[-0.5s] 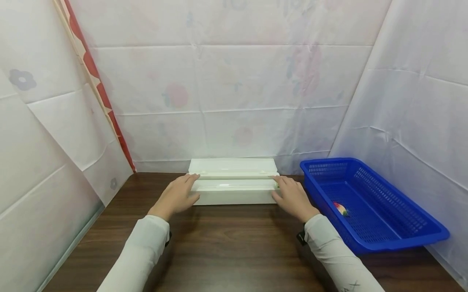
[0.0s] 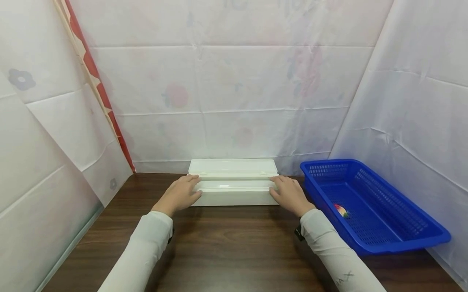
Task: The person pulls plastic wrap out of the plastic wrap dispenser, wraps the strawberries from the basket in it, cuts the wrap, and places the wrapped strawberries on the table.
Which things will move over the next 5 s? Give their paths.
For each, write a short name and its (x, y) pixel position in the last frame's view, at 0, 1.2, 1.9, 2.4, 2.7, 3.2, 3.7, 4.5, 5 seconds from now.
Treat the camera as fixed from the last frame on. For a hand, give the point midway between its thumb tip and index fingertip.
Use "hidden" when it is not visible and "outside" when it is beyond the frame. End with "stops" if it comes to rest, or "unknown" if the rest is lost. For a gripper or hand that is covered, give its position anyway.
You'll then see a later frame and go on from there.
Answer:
left hand: (194, 185) (196, 188) (197, 187) (197, 185) (197, 183) (197, 179) (196, 177) stops
right hand: (263, 184) (260, 186) (261, 188) (260, 185) (259, 183) (260, 180) (262, 179) (263, 175) (264, 173)

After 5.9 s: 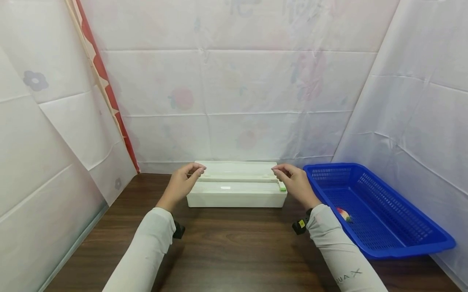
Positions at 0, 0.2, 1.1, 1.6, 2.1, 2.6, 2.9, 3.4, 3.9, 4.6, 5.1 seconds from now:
clear plastic wrap: (238, 178) (237, 178) (238, 176) (238, 174) (238, 173) (237, 171) (238, 171) (238, 169) (239, 167) stops
left hand: (197, 170) (197, 169) (196, 163) (196, 161) (195, 158) (195, 156) (195, 154) (194, 150) (194, 147) (194, 143) (193, 140)
right hand: (268, 171) (268, 170) (270, 164) (270, 163) (271, 161) (272, 158) (272, 157) (274, 153) (274, 150) (275, 147) (275, 144)

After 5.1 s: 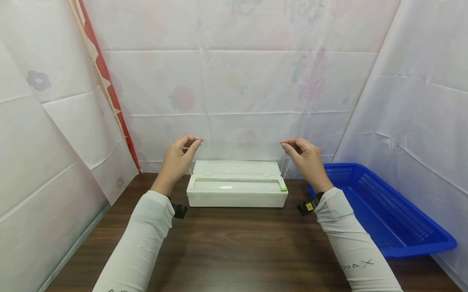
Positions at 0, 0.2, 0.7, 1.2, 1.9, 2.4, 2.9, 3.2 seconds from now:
left hand: (194, 141) (194, 140) (194, 138) (194, 135) (193, 132) (191, 130) stops
right hand: (277, 144) (277, 143) (277, 141) (278, 139) (280, 135) (282, 133) stops

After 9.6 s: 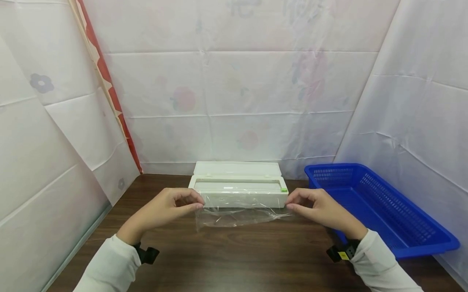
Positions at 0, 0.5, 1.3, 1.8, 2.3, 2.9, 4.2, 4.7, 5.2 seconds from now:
clear plastic wrap: (242, 211) (241, 222) (242, 237) (240, 241) (239, 240) (239, 240) (236, 239) stops
left hand: (195, 209) (195, 228) (196, 246) (193, 245) (188, 237) (189, 218) (204, 223) (204, 216) (200, 211)
right hand: (283, 208) (281, 227) (278, 242) (277, 244) (276, 242) (274, 234) (264, 219) (265, 218) (268, 214)

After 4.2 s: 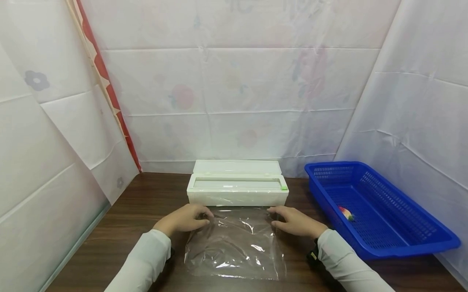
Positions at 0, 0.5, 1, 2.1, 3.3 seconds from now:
left hand: (203, 222) (203, 215) (199, 210) (200, 207) unknown
right hand: (264, 217) (265, 216) (268, 213) (272, 209) unknown

